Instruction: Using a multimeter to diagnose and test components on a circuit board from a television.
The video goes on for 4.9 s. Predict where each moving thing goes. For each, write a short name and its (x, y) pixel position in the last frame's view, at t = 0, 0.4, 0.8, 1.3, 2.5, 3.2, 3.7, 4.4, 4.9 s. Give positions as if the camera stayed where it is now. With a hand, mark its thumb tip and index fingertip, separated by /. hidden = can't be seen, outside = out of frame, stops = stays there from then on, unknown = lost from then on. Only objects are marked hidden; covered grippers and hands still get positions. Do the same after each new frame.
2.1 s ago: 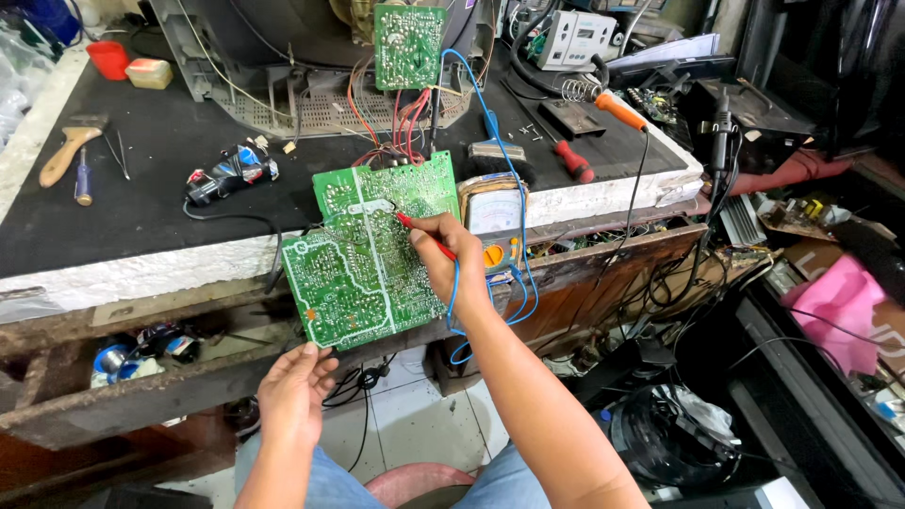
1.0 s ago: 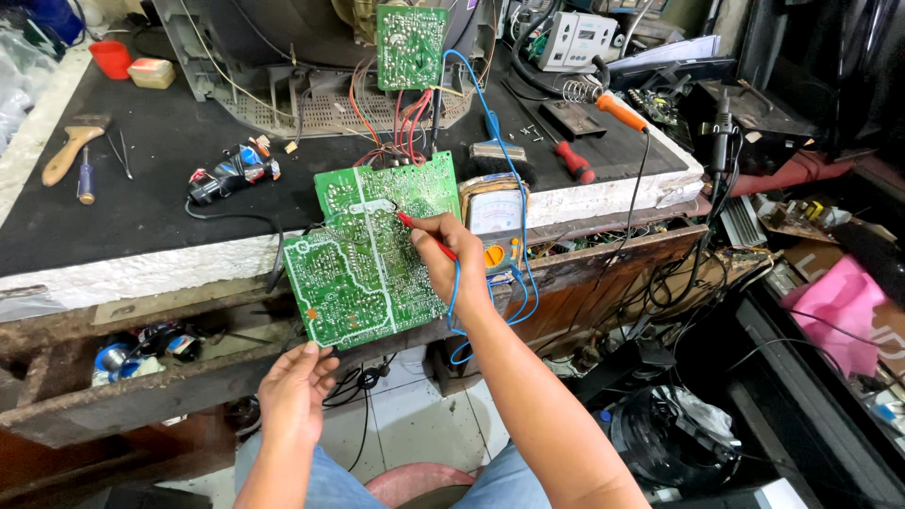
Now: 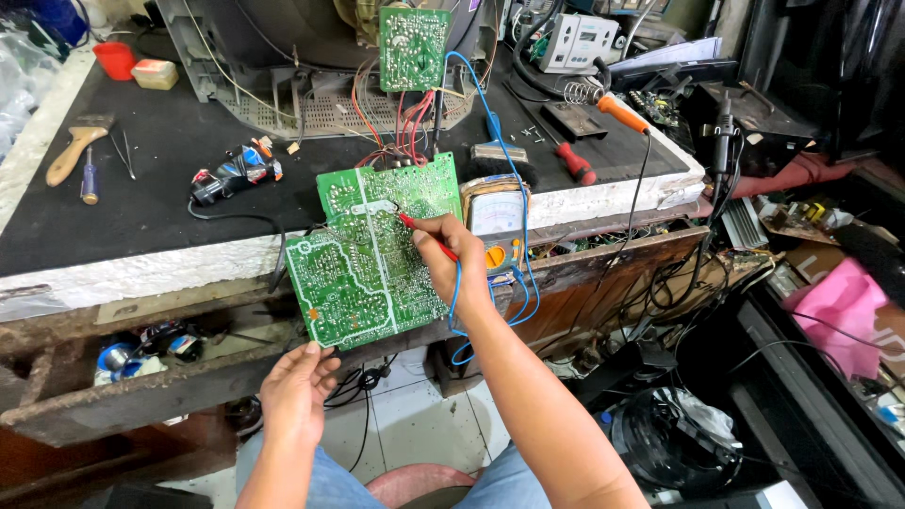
red multimeter test probe: (431, 239) (431, 239) (430, 239) (430, 238) (422, 241) (425, 243) (565, 362) (557, 438) (557, 441)
left hand: (318, 347)/(315, 346) (318, 346)/(315, 345) (318, 346)/(316, 346) (319, 347)/(316, 346) (313, 347)/(317, 347) (312, 349)/(313, 348) (281, 193)/(281, 177) (370, 158)/(363, 165) (366, 160)/(357, 169)
right hand: (420, 236)/(413, 232) (420, 236)/(414, 230) (421, 235)/(413, 230) (420, 236)/(413, 231) (410, 240)/(406, 230) (410, 243)/(406, 226) (549, 365)/(556, 346) (544, 432)/(545, 420) (545, 435)/(545, 423)

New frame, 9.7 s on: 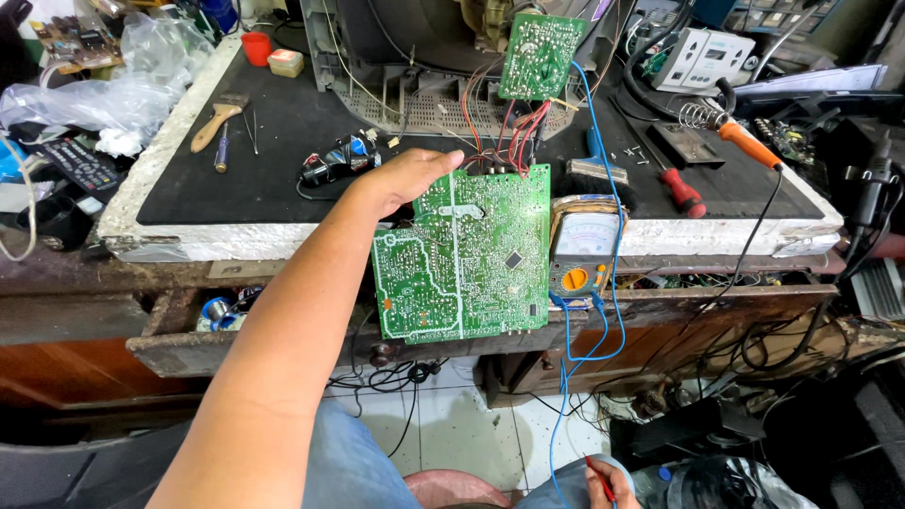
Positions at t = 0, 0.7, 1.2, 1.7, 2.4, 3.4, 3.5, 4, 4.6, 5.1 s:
red multimeter test probe: (604, 484) (592, 374) (582, 289) (580, 289) (556, 253) (515, 220) (513, 220) (513, 216) stops
left hand: (461, 155)/(457, 161) (451, 155)/(449, 166) (426, 157)/(420, 167) (388, 354)/(397, 360) (384, 339)/(389, 339) (383, 337)/(388, 337) (381, 335)/(386, 337) (377, 331)/(384, 340) (385, 335)/(388, 337) (383, 336)/(385, 335)
right hand: (590, 470)/(590, 461) (613, 347)/(614, 361) (581, 295)/(587, 285) (589, 294)/(587, 287) (566, 231)/(537, 242) (500, 215)/(499, 206) (498, 215)/(496, 206) (500, 213)/(497, 202) (492, 211)/(492, 203) (492, 207)/(487, 200)

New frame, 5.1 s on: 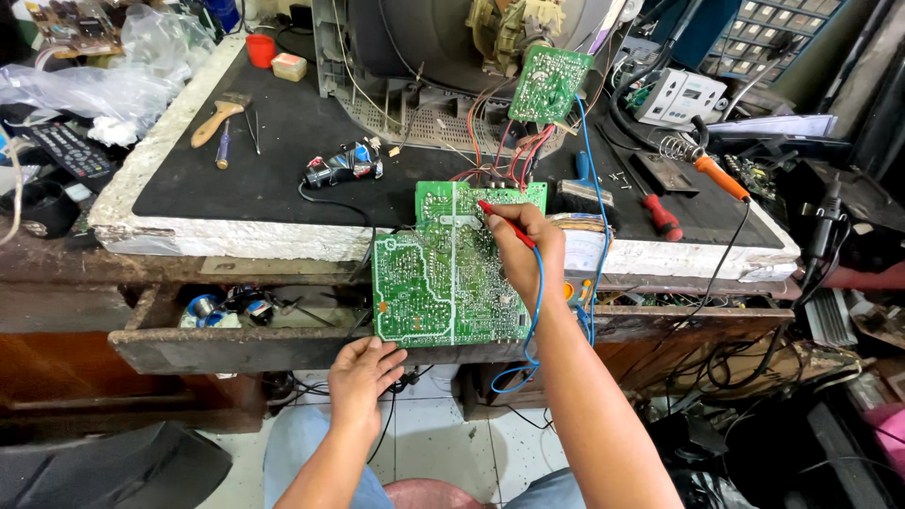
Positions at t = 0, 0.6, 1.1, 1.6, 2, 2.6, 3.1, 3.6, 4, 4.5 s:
red multimeter test probe: (508, 226) (525, 234) (502, 317) (510, 466) outside outside outside hidden hidden hidden
right hand: (495, 221)/(489, 213) (509, 226)/(509, 221) (489, 320)/(480, 306) outside outside outside outside (557, 444)/(554, 437) (724, 214)/(717, 215) (751, 184)/(725, 188)

